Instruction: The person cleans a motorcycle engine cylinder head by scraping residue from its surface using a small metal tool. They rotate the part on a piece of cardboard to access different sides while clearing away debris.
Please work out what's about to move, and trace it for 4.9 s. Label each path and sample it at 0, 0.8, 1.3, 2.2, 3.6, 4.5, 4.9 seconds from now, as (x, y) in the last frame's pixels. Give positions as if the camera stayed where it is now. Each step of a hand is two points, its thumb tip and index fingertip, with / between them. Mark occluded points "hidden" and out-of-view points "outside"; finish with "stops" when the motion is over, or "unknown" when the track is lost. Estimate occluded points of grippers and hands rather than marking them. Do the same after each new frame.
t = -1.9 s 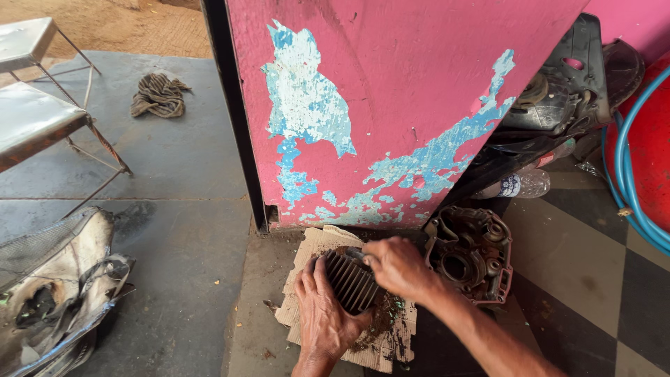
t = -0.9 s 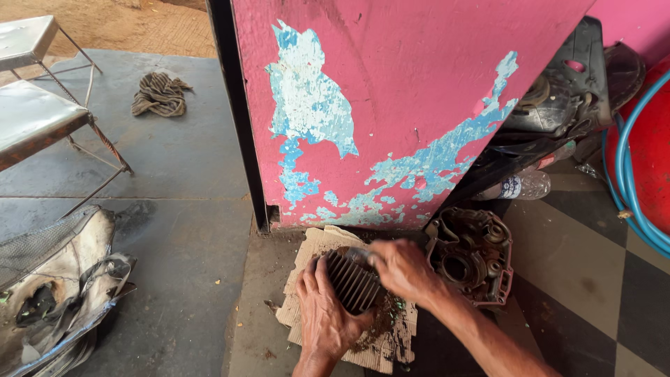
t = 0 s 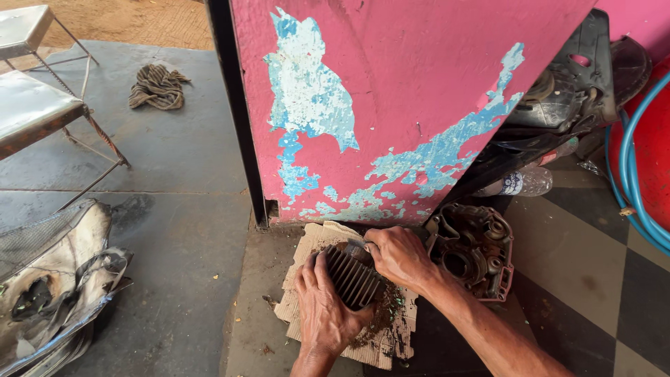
small metal scraper blade: (356, 241) (353, 250) (358, 232) (355, 235) (371, 239) (368, 231) (368, 232)
left hand: (372, 300)/(320, 249) (371, 304)/(321, 248) (373, 302)/(319, 247) (373, 301)/(320, 246) (380, 308)/(320, 248) (361, 278)/(313, 252) (362, 288)/(315, 245)
right hand: (368, 245)/(369, 242) (367, 250)/(367, 256) (374, 237)/(374, 233) (373, 243)/(371, 241) (381, 246)/(381, 255) (372, 239)/(369, 244) (371, 243)/(368, 248)

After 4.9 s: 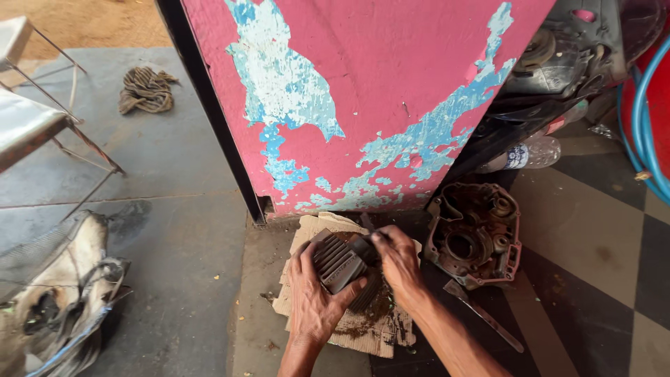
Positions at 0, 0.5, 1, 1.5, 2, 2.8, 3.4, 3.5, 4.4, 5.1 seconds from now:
finned metal cylinder head: (343, 265) (336, 266) (341, 263) (339, 262) (339, 262) (337, 262) (340, 266) (336, 263) (326, 261) (325, 259)
small metal scraper blade: (371, 226) (361, 240) (360, 237) (360, 238) (361, 239) (360, 237) (368, 244) (375, 240) (342, 235) (341, 231)
left hand: (365, 283)/(316, 240) (345, 271)/(303, 239) (355, 272)/(315, 234) (352, 273)/(312, 235) (352, 273)/(312, 235) (351, 272)/(311, 236) (354, 279)/(314, 236) (351, 275)/(310, 235) (331, 264)/(295, 237) (325, 259)/(289, 236)
right hand: (374, 237)/(371, 242) (368, 244)/(370, 244) (372, 245)/(370, 238) (372, 244)/(369, 237) (370, 245)/(370, 236) (372, 242)/(370, 243) (377, 248)/(380, 251) (385, 249)/(380, 247) (353, 243)/(351, 240) (357, 237)/(353, 229)

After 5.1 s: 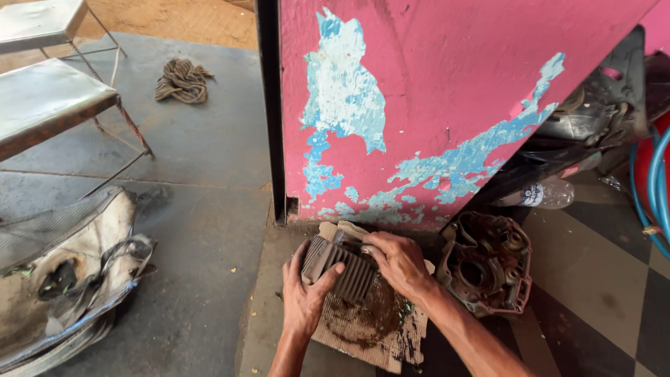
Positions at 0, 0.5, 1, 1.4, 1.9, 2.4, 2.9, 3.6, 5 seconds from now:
finned metal cylinder head: (338, 268) (338, 268) (335, 268) (338, 269) (346, 271) (348, 272) (348, 272) (350, 275) (353, 276)
small metal scraper blade: (355, 242) (357, 247) (355, 250) (356, 238) (362, 238) (370, 244) (369, 248) (371, 264) (376, 251)
left hand: (339, 268)/(304, 242) (341, 268)/(306, 242) (336, 267)/(302, 243) (339, 269)/(304, 245) (356, 277)/(317, 243) (361, 279)/(320, 243) (361, 281)/(321, 243) (368, 290)/(327, 244) (368, 292)/(328, 245)
right hand: (370, 249)/(366, 241) (371, 252)/(367, 246) (370, 255)/(364, 246) (374, 247)/(368, 242) (375, 242)/(376, 245) (380, 251)/(381, 248) (379, 254)/(376, 254) (382, 267)/(377, 262) (388, 257)/(389, 261)

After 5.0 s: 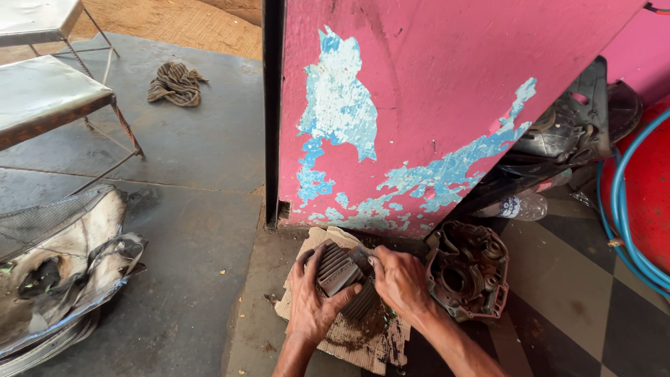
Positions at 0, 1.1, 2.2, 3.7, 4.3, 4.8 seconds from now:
small metal scraper blade: (366, 253) (365, 264) (350, 258) (366, 256) (367, 254) (373, 252)
left hand: (359, 292)/(321, 246) (358, 290)/(319, 246) (343, 282)/(309, 247) (351, 280)/(314, 243) (356, 286)/(318, 245) (351, 286)/(318, 242)
right hand: (377, 260)/(378, 263) (369, 266)/(368, 263) (368, 269)/(363, 268) (374, 260)/(378, 263) (375, 259)/(376, 262) (388, 261)/(381, 250)

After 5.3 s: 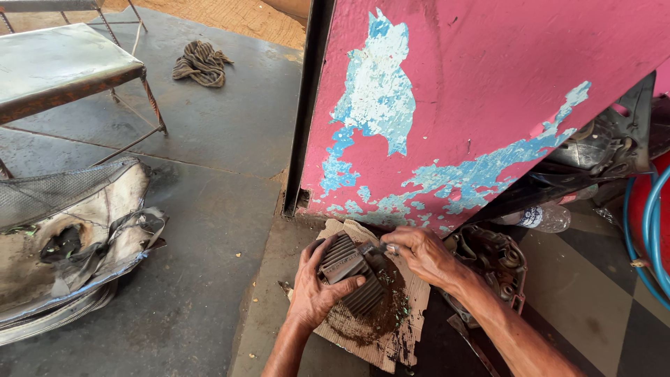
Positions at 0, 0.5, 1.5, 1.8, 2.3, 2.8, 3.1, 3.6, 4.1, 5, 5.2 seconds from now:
finned metal cylinder head: (349, 271) (349, 272) (339, 268) (355, 266) (353, 258) (359, 260) (361, 262) (361, 259) (359, 258) (362, 254) (362, 253)
small metal scraper blade: (377, 249) (372, 242) (369, 241) (387, 238) (382, 240) (376, 244) (374, 245) (375, 246) (375, 246) (383, 250) (381, 243)
left hand: (365, 284)/(335, 236) (363, 286)/(334, 237) (350, 273)/(319, 232) (369, 279)/(339, 229) (368, 233)/(338, 213) (377, 236)/(351, 229) (381, 236)/(355, 227) (381, 236)/(355, 227) (381, 234)/(355, 227) (385, 230)/(357, 221) (384, 228)/(357, 219)
right hand: (395, 249)/(381, 243) (392, 237)/(378, 233) (385, 239)/(375, 231) (394, 239)/(390, 235) (391, 247)/(385, 248) (386, 249)/(381, 245) (382, 246)/(377, 238) (387, 254)/(380, 244) (387, 250)/(380, 241) (395, 258)/(388, 247) (396, 253)/(390, 241)

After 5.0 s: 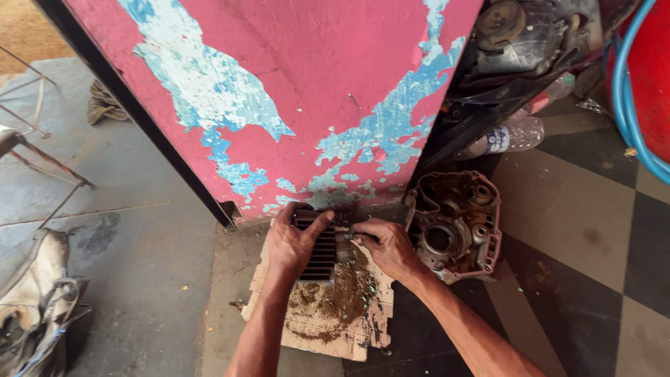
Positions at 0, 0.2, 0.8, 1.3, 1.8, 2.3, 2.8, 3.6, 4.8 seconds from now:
finned metal cylinder head: (318, 247) (319, 245) (320, 242) (320, 240) (321, 238) (321, 237) (326, 251) (313, 273) (313, 275)
small metal scraper blade: (348, 234) (344, 227) (351, 228) (358, 238) (358, 242) (364, 239) (359, 247) (341, 246) (342, 246)
torn cardboard piece: (323, 296) (323, 296) (323, 296) (323, 296) (323, 296) (323, 296) (338, 314) (339, 323) (339, 323)
left hand: (332, 216)/(308, 214) (331, 214)/(308, 212) (329, 209)/(310, 201) (331, 207)/(310, 206) (330, 206)/(310, 203) (331, 206)/(308, 199) (342, 242)/(307, 232) (329, 236)/(298, 231) (329, 231)/(300, 228)
right hand: (362, 237)/(352, 228) (361, 232)/(352, 222) (362, 232)/(352, 224) (355, 242)/(354, 234) (356, 246)/(351, 242) (363, 240)/(362, 239) (352, 248)/(351, 248) (353, 252)/(344, 246) (350, 255)/(342, 252)

